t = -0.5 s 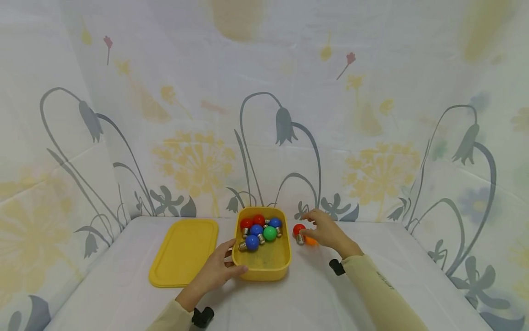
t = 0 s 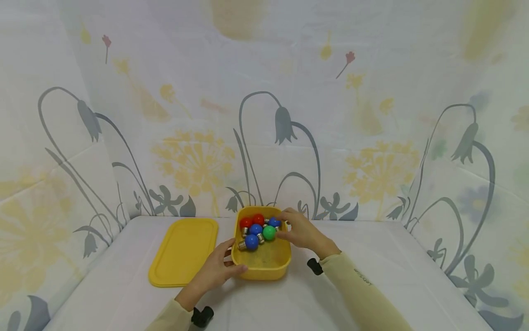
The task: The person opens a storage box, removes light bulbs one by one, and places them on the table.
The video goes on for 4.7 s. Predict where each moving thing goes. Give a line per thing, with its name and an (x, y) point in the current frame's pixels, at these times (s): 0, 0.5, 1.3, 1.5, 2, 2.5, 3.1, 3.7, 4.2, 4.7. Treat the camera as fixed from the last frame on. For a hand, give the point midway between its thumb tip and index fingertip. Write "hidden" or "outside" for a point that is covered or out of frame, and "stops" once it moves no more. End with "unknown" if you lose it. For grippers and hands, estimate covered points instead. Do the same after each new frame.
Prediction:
blue light bulb: (251, 242) (251, 242) (251, 242) (250, 242) (250, 247) (254, 248) (255, 248) (263, 240) (286, 231) (313, 225)
right hand: (277, 228) (262, 234) (253, 243) (253, 245) (251, 249) (252, 250) (252, 250) (261, 241) (284, 232) (311, 225)

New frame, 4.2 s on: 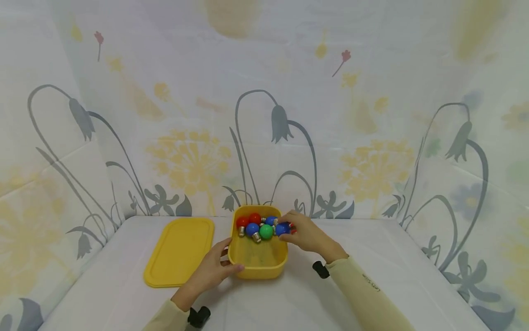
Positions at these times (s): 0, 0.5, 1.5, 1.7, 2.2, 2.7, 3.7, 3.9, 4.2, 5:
blue light bulb: (283, 230) (310, 223) (324, 232) stops
right hand: (280, 231) (307, 223) (322, 231) (321, 233) (321, 234) (321, 234) (321, 234) (321, 234) stops

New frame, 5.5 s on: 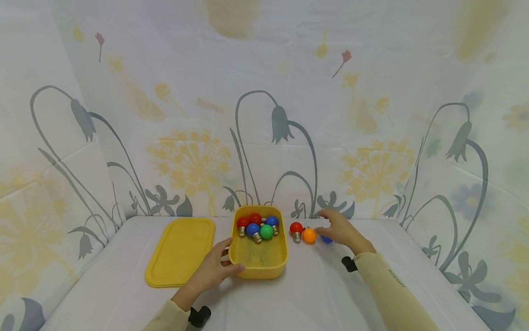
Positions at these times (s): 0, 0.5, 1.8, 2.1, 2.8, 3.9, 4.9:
green light bulb: (266, 232) (266, 232) (264, 231) (263, 237) (262, 238) (292, 222) (338, 225)
right hand: (317, 221) (290, 221) (262, 234) (261, 239) (261, 241) (290, 224) (336, 224)

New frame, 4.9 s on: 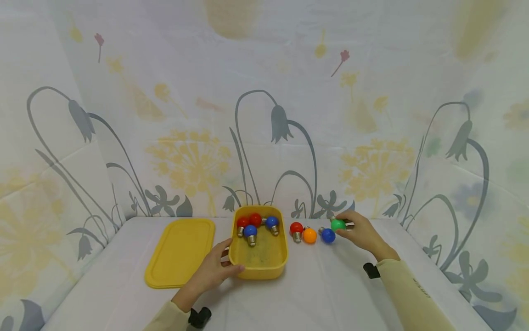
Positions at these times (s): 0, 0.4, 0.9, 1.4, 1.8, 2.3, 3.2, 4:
green light bulb: (338, 224) (342, 228) (342, 235) stops
right hand: (336, 224) (341, 227) (341, 232) (341, 233) (340, 233) (331, 224) (295, 221) (264, 226)

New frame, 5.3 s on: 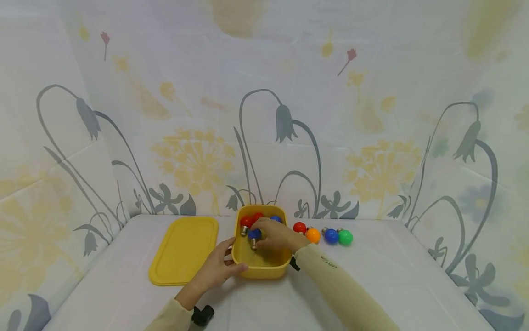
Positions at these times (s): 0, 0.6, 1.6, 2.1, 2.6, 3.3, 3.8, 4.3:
blue light bulb: (255, 235) (255, 241) (257, 241) (273, 225) (300, 227) (308, 243) stops
right hand: (255, 239) (254, 245) (254, 244) (270, 227) (295, 227) (304, 242) (303, 246) (302, 246)

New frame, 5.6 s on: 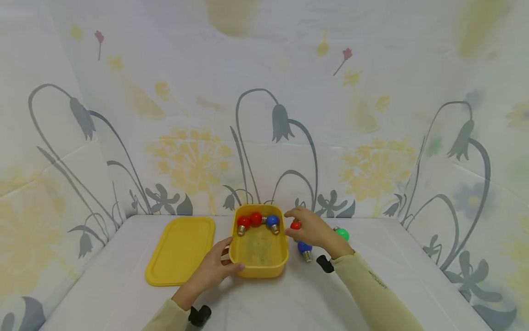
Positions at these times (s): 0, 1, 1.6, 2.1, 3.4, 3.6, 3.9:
red light bulb: (243, 223) (243, 223) (243, 223) (243, 223) (243, 233) stops
right hand: (286, 224) (252, 211) (243, 218) (243, 223) (243, 233) stops

